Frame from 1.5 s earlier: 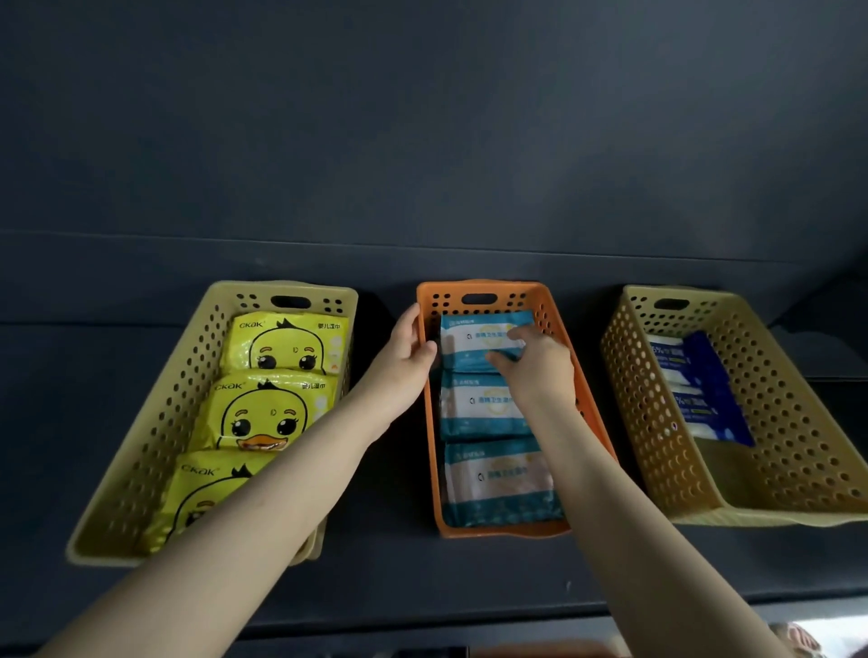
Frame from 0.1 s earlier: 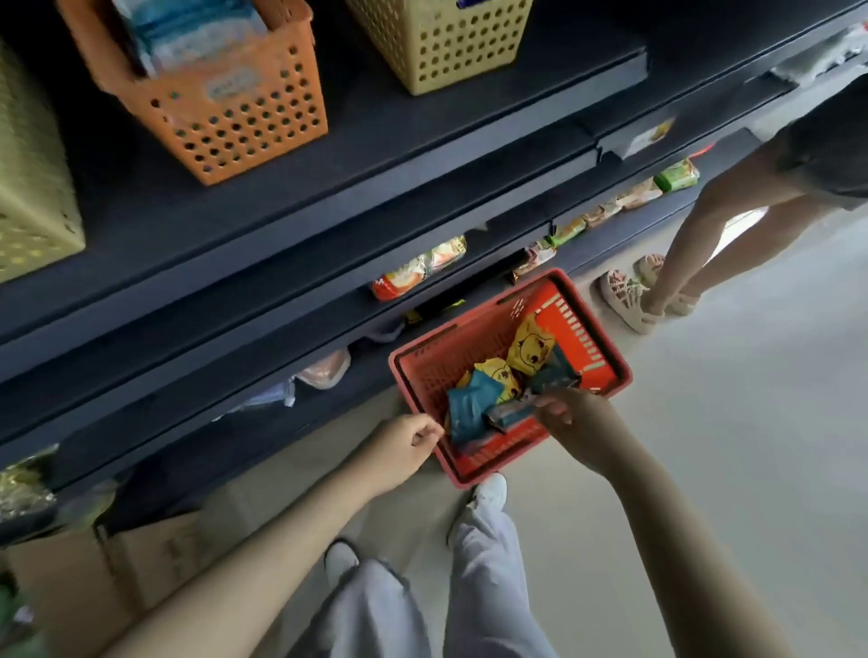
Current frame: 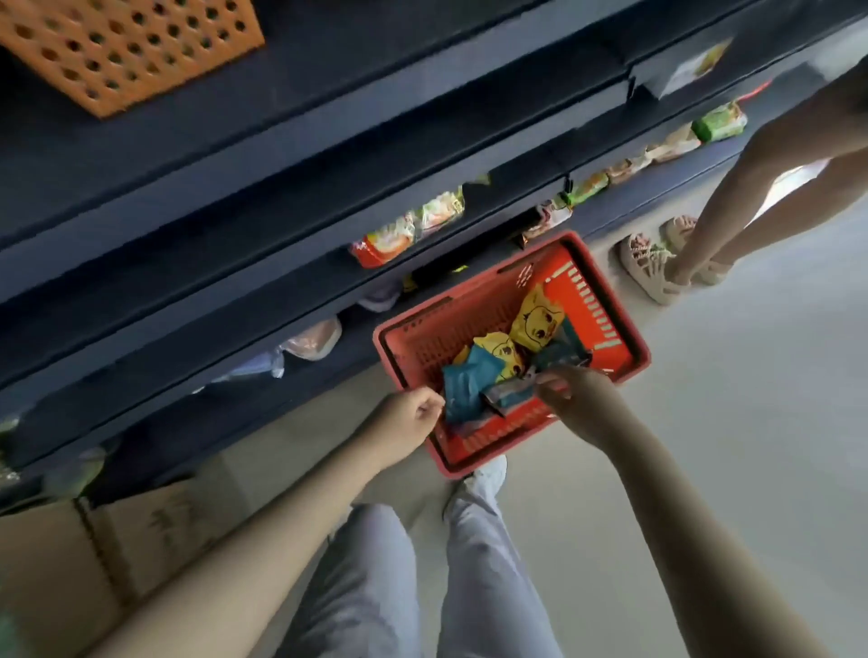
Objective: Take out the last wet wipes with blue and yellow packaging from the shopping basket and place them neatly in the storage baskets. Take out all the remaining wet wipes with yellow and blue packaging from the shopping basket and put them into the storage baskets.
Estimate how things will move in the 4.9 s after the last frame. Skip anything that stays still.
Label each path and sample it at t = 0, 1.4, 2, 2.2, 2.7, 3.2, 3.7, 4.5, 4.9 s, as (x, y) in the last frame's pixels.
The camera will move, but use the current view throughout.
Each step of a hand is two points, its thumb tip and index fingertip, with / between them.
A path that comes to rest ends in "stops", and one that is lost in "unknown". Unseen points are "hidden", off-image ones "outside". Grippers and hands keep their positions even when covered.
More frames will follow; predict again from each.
blue wet wipes pack: (468, 388) (461, 343) (163, 293) outside hidden outside outside outside outside
blue wet wipes pack: (515, 392) (533, 342) (351, 165) outside outside outside outside stops
left hand: (437, 409)/(444, 408) (458, 337)/(452, 336) (93, 279)/(72, 220) outside unknown
right hand: (540, 388)/(532, 383) (533, 344)/(535, 336) (390, 116)/(354, 160) outside outside outside outside outside outside

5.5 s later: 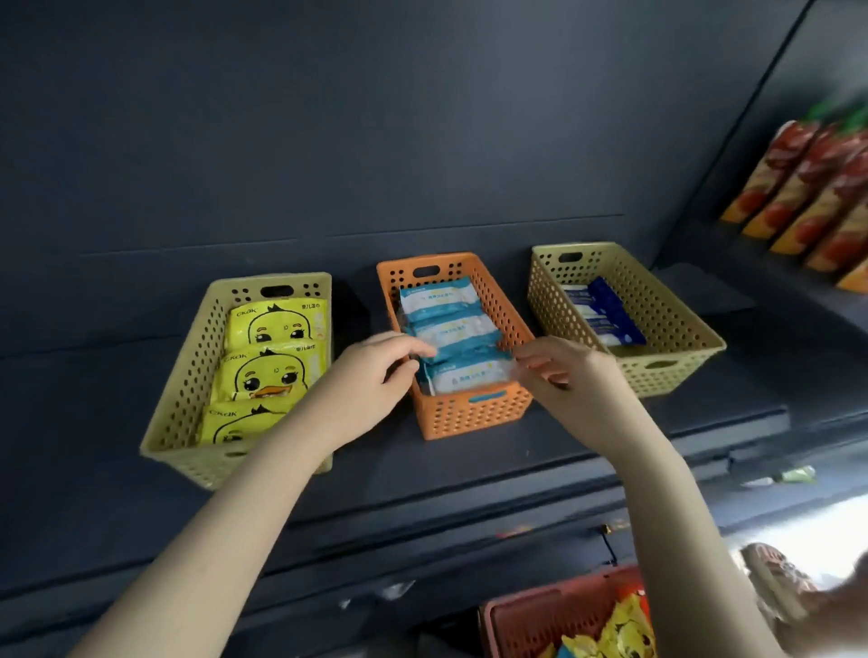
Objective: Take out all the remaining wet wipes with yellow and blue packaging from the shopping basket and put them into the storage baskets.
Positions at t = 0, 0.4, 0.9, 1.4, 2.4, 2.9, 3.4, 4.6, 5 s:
blue wet wipes pack: outside outside outside outside (613, 637) (512, 626) (327, 453) (343, 274) (347, 278)
blue wet wipes pack: outside outside outside outside (713, 652) (685, 570) (521, 434) (446, 301) (431, 301)
left hand: (413, 361)/(437, 349) outside outside outside (597, 626)/(594, 624) (557, 592)/(505, 549) (305, 413)/(335, 405) (328, 263)/(334, 262) (332, 267)/(339, 267)
right hand: (515, 373)/(513, 353) outside outside outside outside/(714, 628) (688, 572)/(653, 525) (547, 420)/(519, 410) (442, 275)/(442, 254) (440, 301)/(423, 288)

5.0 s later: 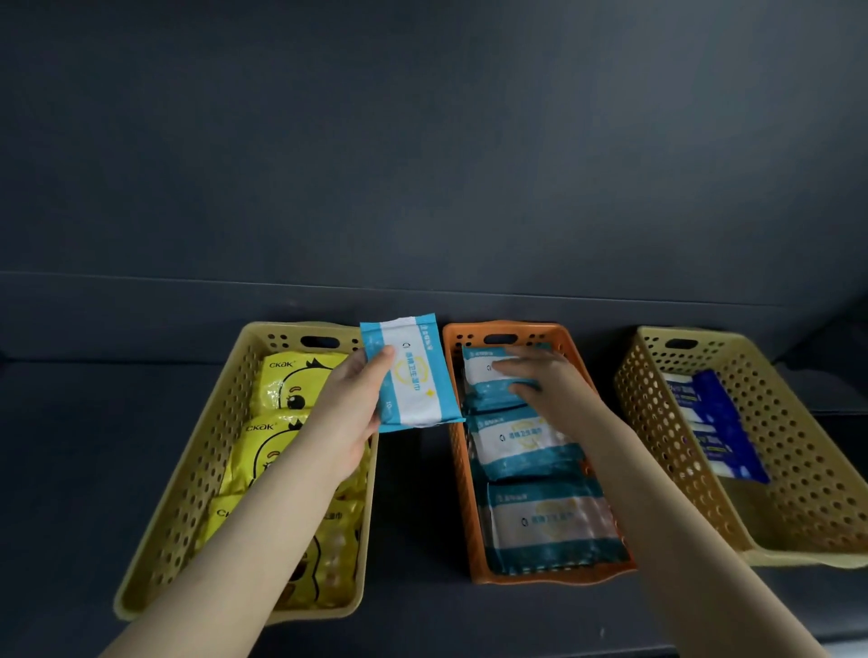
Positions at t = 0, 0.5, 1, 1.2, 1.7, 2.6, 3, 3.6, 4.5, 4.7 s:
blue wet wipes pack: (411, 372) (418, 375) (508, 393) (545, 433) (522, 439) (536, 442) stops
left hand: (393, 347)/(401, 346) (393, 346)/(397, 338) (477, 380)/(473, 373) (457, 379)/(442, 345) (462, 391)/(455, 360) (456, 637)/(480, 631) outside outside outside outside
right hand: (513, 386)/(495, 363) (515, 374)/(512, 355) (546, 397)/(542, 381) (572, 393)/(555, 382) (520, 454)/(517, 414) outside outside outside outside outside

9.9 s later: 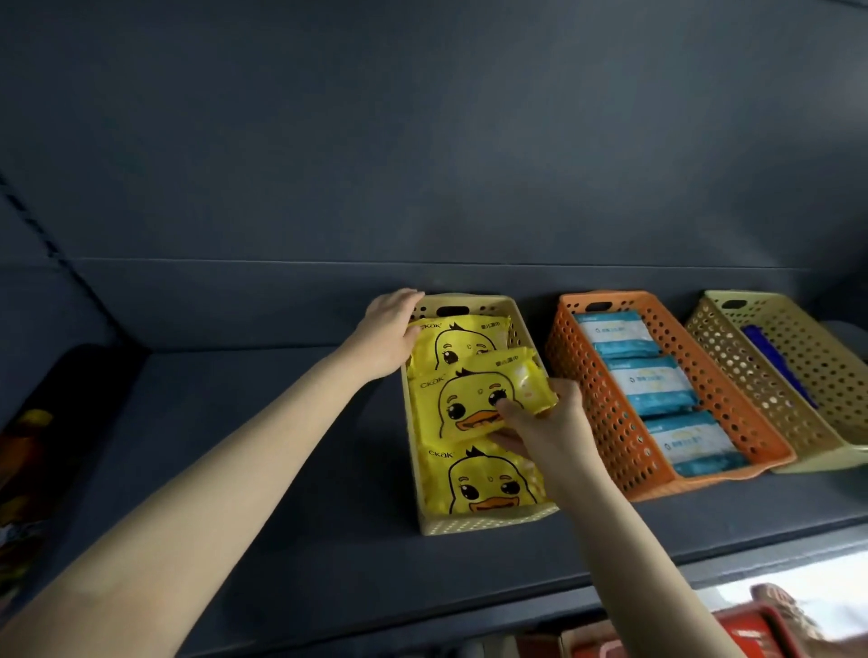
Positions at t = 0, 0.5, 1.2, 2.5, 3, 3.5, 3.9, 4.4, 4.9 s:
yellow duck wipes pack: (481, 399) (467, 417) (456, 410) stops
left hand: (418, 323)/(419, 287) (413, 324)/(420, 294) (421, 338)/(438, 321) (420, 329)/(418, 287) (678, 466)/(684, 431) outside outside outside outside
right hand: (500, 402)/(533, 382) (445, 433)/(450, 372) (440, 424)/(446, 359) (460, 365)/(464, 317) (836, 560)/(828, 520) outside outside outside outside

